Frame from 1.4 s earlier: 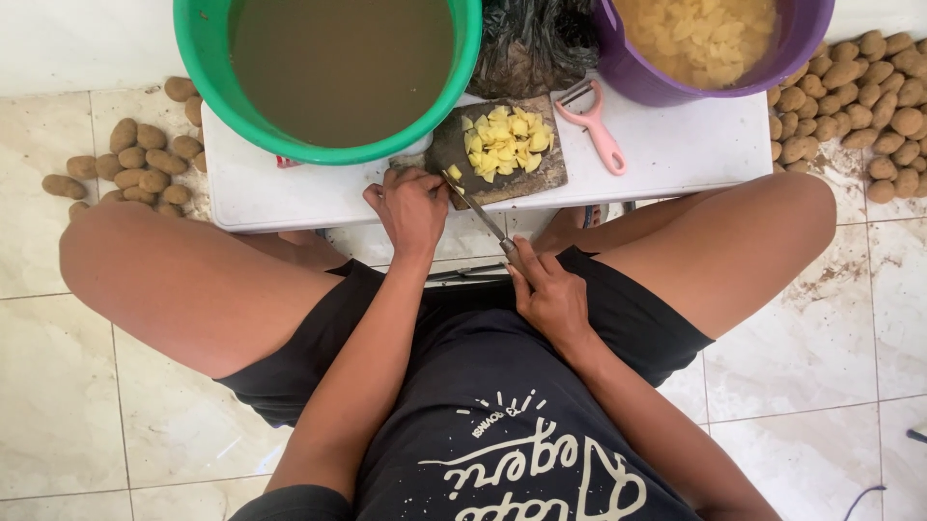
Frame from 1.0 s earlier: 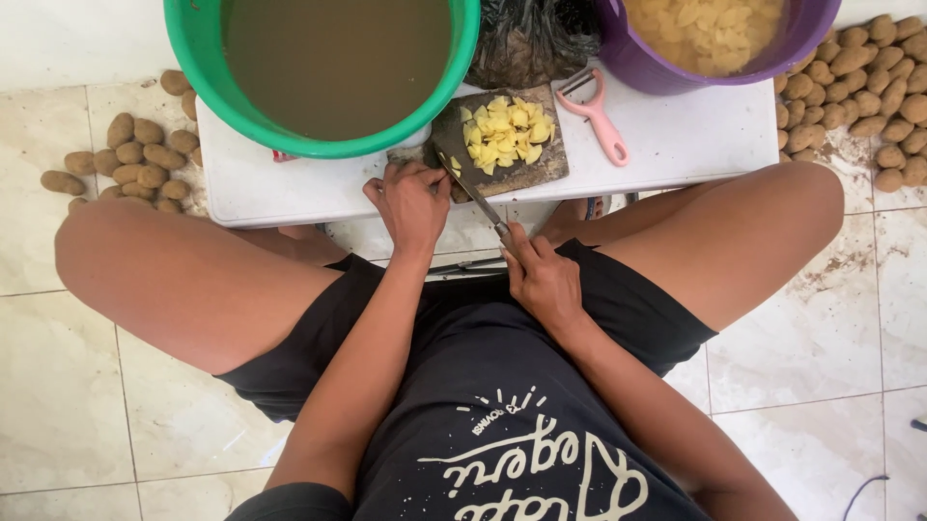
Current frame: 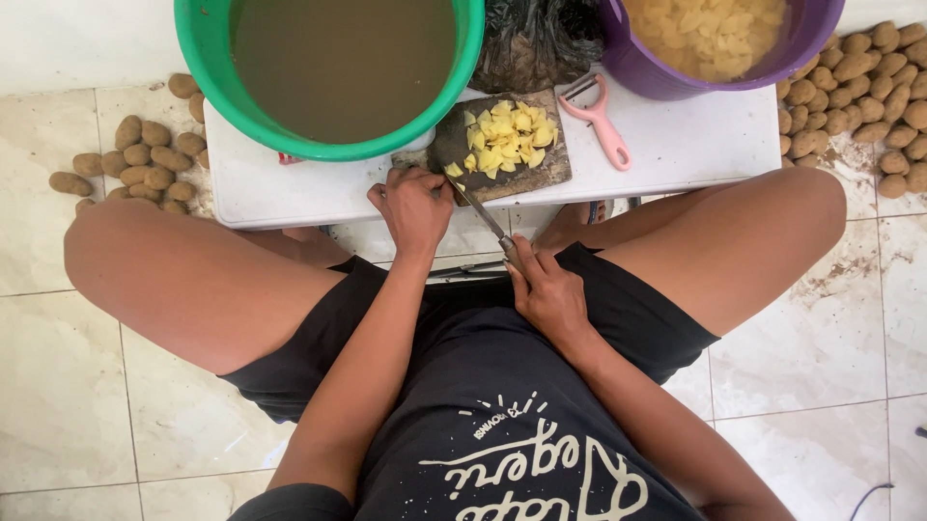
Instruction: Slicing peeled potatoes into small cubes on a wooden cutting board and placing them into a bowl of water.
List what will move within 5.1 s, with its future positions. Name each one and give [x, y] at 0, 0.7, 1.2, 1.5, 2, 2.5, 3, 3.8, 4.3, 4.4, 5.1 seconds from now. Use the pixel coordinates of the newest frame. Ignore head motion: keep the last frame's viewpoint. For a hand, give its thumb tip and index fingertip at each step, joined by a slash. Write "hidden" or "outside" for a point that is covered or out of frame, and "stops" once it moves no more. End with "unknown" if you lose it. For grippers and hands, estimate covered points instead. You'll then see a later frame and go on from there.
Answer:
knife with wooden handle: [498, 233] [508, 240] [501, 241] [497, 231] [515, 235] [567, 217] [604, 200] [616, 208] [665, 234] [683, 225] [724, 136]
wooden cutting board: [501, 146] [501, 146] [501, 146] [501, 146] [501, 146] [501, 146] [489, 160] [487, 179] [533, 161] [557, 134] [674, 70]
pile of diced potato: [510, 137] [510, 137] [510, 137] [510, 137] [510, 137] [517, 144] [499, 152] [495, 171] [544, 147] [571, 119] [719, 45]
left hand: [445, 179]/[449, 178] [448, 177]/[448, 176] [442, 176]/[445, 176] [446, 179]/[449, 178] [453, 179]/[454, 166] [518, 164]/[481, 128] [425, 202]/[425, 158] [449, 238]/[423, 212] [484, 244]/[436, 197] [499, 225]/[449, 175] [645, 136]/[572, 77]
right hand: [511, 266]/[512, 234] [518, 271]/[520, 238] [511, 272]/[512, 240] [508, 262]/[513, 231] [528, 273]/[534, 252] [587, 250]/[584, 224] [609, 254]/[633, 219] [617, 255]/[646, 227] [684, 289]/[717, 248] [707, 285]/[744, 245] [738, 206]/[757, 167]

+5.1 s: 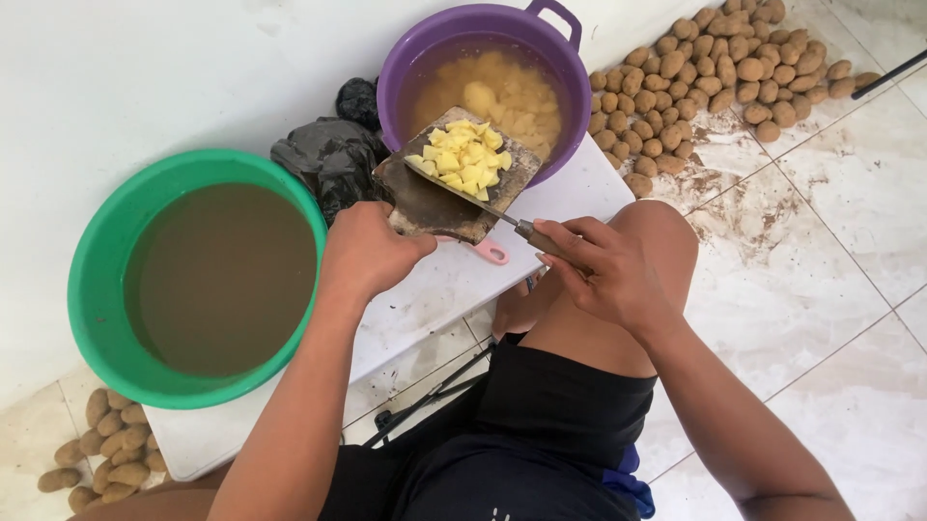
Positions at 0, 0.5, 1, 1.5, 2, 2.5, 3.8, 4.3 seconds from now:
knife with wooden handle: [500, 214] [519, 195] [543, 197] [540, 201] [517, 192] [533, 196] [539, 197] [554, 191]
wooden cutting board: [455, 178] [443, 189] [443, 190] [440, 190] [439, 193] [435, 197] [406, 185] [404, 189]
pile of diced potato: [463, 156] [478, 142] [492, 134] [496, 140] stops
left hand: [447, 241]/[388, 216] [444, 237]/[385, 213] [434, 236]/[381, 204] [426, 241]/[379, 206] [432, 237]/[381, 208] [420, 249]/[365, 220] [391, 248]/[343, 221] [388, 247]/[336, 217]
right hand: [545, 253]/[533, 226] [547, 231]/[542, 205] [578, 237]/[578, 201] [569, 236]/[568, 210] [539, 226]/[534, 194] [550, 223]/[549, 191] [572, 218]/[572, 195] [585, 218]/[586, 198]

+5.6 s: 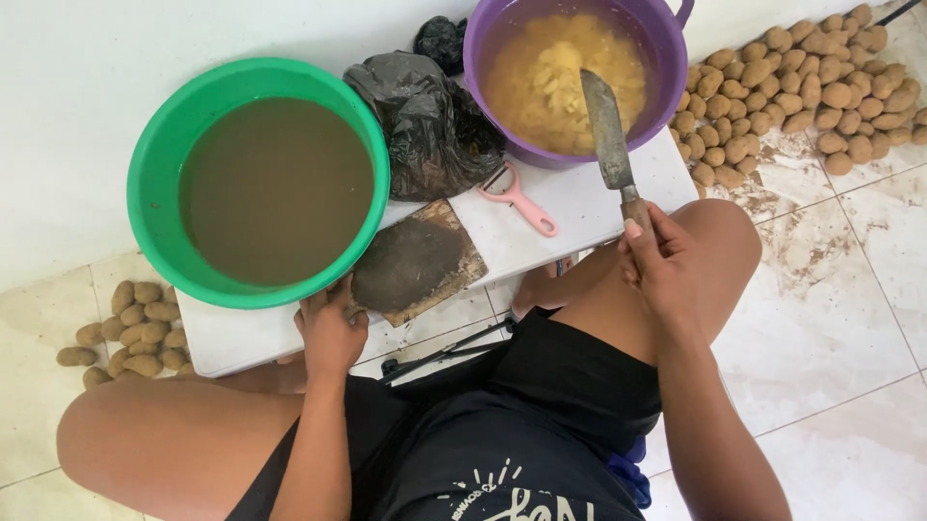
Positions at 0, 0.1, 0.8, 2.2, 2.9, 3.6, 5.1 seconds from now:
knife with wooden handle: [618, 171] [615, 171] [733, 161] [662, 165] [663, 168] [660, 164] [664, 155]
wooden cutting board: [414, 262] [416, 261] [460, 259] stops
whole peeled potato: [561, 61] [561, 61] [561, 61] [572, 50] [560, 61] [566, 77] [572, 20]
left hand: [366, 318]/[352, 278] [367, 315]/[353, 274] [540, 88]/[558, 79] [565, 85]/[568, 33] [575, 88]/[542, 71] [559, 102]/[558, 43] [556, 46]/outside
right hand: [636, 223]/[636, 199] [628, 229]/[632, 201] [694, 228]/[692, 212] [649, 225]/[662, 198] [654, 227]/[668, 200] [649, 228]/[666, 197] [649, 219]/[665, 188]

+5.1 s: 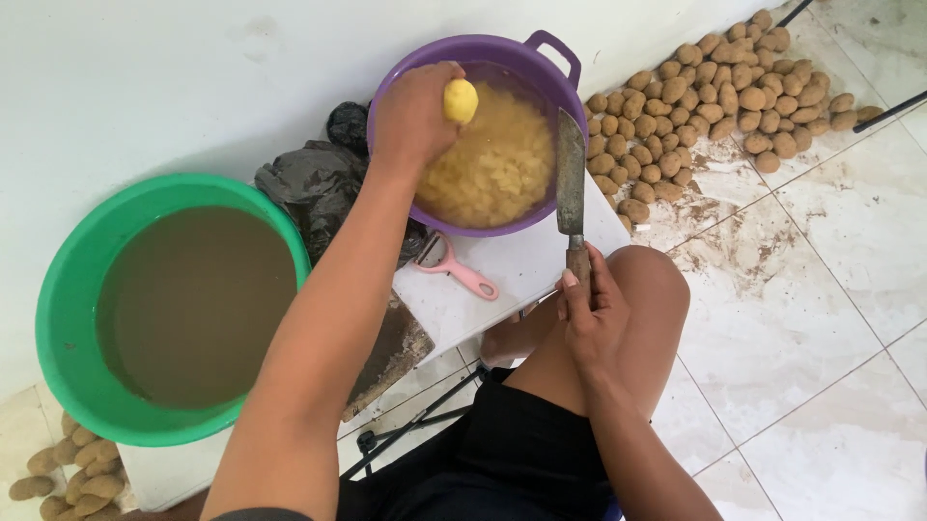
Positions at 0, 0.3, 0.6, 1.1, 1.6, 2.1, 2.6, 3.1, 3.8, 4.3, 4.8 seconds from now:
whole peeled potato: [459, 101] [445, 114] [434, 119] [429, 129] [438, 122] [449, 133] [437, 123] [432, 127] [425, 127] [434, 131] [436, 148]
left hand: [451, 126]/[458, 76] [441, 136]/[440, 88] [433, 145]/[428, 92] [427, 150]/[422, 107] [448, 141]/[432, 109] [453, 150]/[438, 123] [441, 143]/[431, 110] [436, 142]/[424, 111] [414, 143]/[423, 111] [443, 150]/[427, 117] [448, 174]/[426, 132]

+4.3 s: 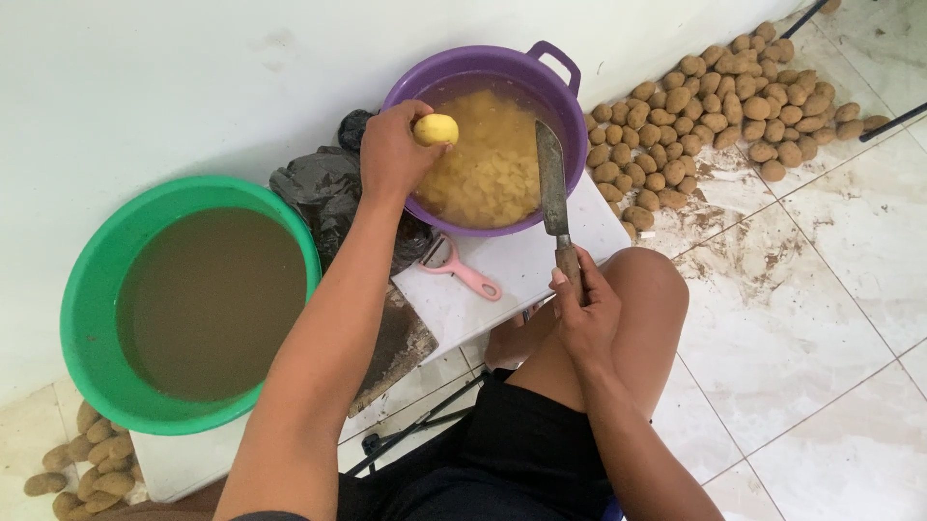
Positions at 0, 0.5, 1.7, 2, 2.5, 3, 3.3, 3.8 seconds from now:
knife with wooden handle: [556, 219] [557, 221] [446, 306] [395, 347] [384, 363] [384, 360] [390, 357] [399, 353]
whole peeled potato: [436, 132] [437, 146] [362, 345] [364, 337] [360, 335] [352, 341] [357, 335] [358, 332]
left hand: [445, 150]/[430, 118] [449, 172]/[428, 131] [367, 368]/[343, 340] [373, 351]/[347, 336] [366, 355]/[328, 328] [342, 364]/[329, 319] [341, 354]/[345, 310] [337, 350]/[347, 309]
right hand: [559, 273]/[572, 245] [560, 275]/[572, 248] [472, 356]/[469, 320] [424, 393]/[419, 351] [415, 403]/[405, 363] [416, 402]/[408, 364] [415, 402]/[414, 362] [422, 401]/[429, 369]

